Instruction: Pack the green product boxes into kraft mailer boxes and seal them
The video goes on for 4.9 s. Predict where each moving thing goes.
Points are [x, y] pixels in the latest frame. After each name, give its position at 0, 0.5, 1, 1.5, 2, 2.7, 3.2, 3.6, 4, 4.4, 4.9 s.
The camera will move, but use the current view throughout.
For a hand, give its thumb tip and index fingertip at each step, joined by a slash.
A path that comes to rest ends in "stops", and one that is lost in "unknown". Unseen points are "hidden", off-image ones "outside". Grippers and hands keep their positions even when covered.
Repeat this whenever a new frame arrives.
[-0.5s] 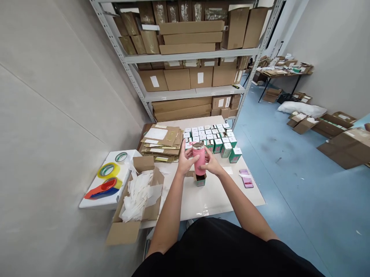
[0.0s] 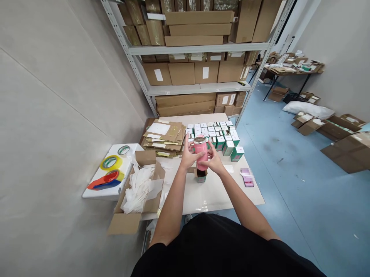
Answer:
pink tumbler: [201, 153] [200, 153] [199, 152] [200, 154] [203, 152] [202, 150] [200, 152] [202, 155] [199, 164] [201, 169] [201, 169]
left hand: [204, 152]/[186, 133] [202, 148]/[188, 131] [200, 144]/[186, 130] [205, 148]/[189, 131] [207, 148]/[188, 129] [205, 146]/[190, 130] [203, 146]/[191, 131] [203, 147]/[199, 141] [201, 160]/[198, 154] [202, 166]/[201, 159] [202, 171]/[205, 166]
right hand: [199, 162]/[208, 141] [198, 164]/[208, 140] [199, 166]/[207, 142] [200, 167]/[208, 143] [201, 166]/[209, 143] [199, 164]/[209, 143] [199, 165]/[208, 143] [199, 166]/[205, 149] [207, 174]/[208, 165] [209, 180]/[206, 170] [208, 181]/[204, 173]

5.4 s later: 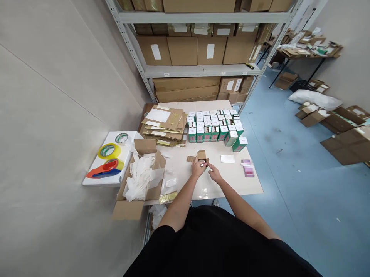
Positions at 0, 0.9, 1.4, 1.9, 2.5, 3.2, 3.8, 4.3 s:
green and white product box: [202, 163] [202, 163] [202, 163] [202, 164] [203, 166] [183, 154] [179, 156] [178, 158]
left hand: [206, 165]/[206, 163] [199, 160]/[198, 159] [202, 163]/[201, 156] [202, 167]/[201, 163] [203, 170]/[204, 163] [181, 159]/[182, 152] [171, 156]/[171, 149] [106, 174]/[108, 169]
right hand: [210, 172]/[205, 164] [208, 175]/[203, 165] [208, 175]/[203, 167] [207, 168]/[205, 162] [210, 173]/[206, 165] [186, 160]/[183, 152] [177, 160]/[178, 151] [120, 174]/[116, 167]

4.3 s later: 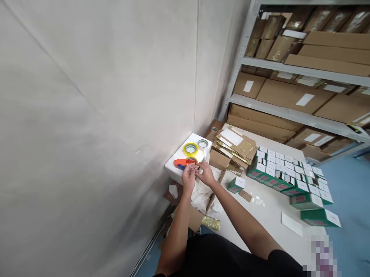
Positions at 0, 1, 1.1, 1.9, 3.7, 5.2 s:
orange and blue tape dispenser: [186, 164] [233, 172] [252, 182] [307, 255] hidden hidden
kraft mailer box with white label: [235, 140] [235, 140] [235, 140] [235, 140] [234, 139] [279, 177]
left hand: [194, 168]/[195, 164] [203, 165]/[202, 162] [222, 166]/[219, 163] [294, 209]/[285, 201] [225, 139]/[220, 134] [266, 171]/[258, 162]
right hand: [195, 172]/[195, 164] [236, 179]/[235, 177] [254, 189]/[253, 188] [309, 266]/[304, 260] [233, 154]/[232, 147] [310, 192]/[310, 188]

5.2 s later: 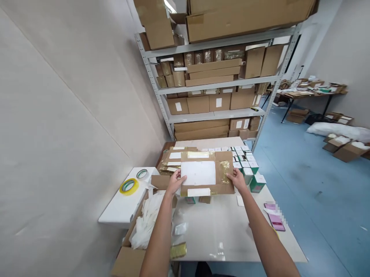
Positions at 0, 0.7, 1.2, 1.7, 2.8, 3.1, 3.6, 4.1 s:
kraft mailer box with white label: [206, 173] [221, 217] [223, 218] [225, 219] [224, 217] stops
left hand: [186, 176]/[184, 170] [204, 221]/[198, 210] [210, 221]/[203, 209] [214, 226]/[207, 211] [215, 222]/[203, 204] [213, 203]/[202, 195] [213, 210]/[206, 204] [214, 210]/[209, 205]
right hand: [226, 174]/[229, 170] [238, 224]/[236, 212] [235, 211]/[232, 202] [237, 208]/[241, 211] [236, 223]/[238, 213] [235, 221]/[240, 210] [235, 221]/[238, 210] [264, 223]/[263, 215]

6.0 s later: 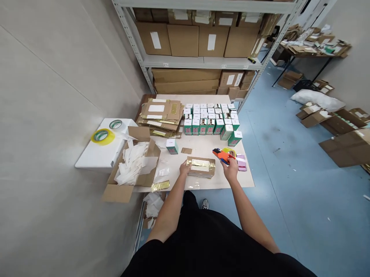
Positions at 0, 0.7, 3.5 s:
orange and blue tape dispenser: [224, 156] [212, 166] [202, 166]
right hand: [222, 160]/[225, 161] [212, 171]/[216, 171] [203, 165]/[203, 163]

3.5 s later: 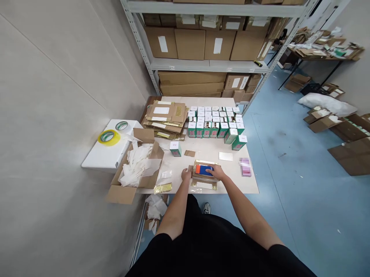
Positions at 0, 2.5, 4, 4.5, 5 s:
orange and blue tape dispenser: [205, 170] [233, 173] [235, 177] stops
kraft mailer box with white label: [204, 175] [207, 173] [207, 173] [208, 173] [203, 165]
left hand: [194, 169]/[190, 167] [202, 178]/[200, 162] [205, 170]/[201, 161] [200, 166]/[195, 158] [190, 160]/[187, 156]
right hand: [206, 169]/[206, 167] [231, 172]/[236, 172] [221, 170]/[221, 171] [218, 169]/[220, 170] [220, 163]/[218, 167]

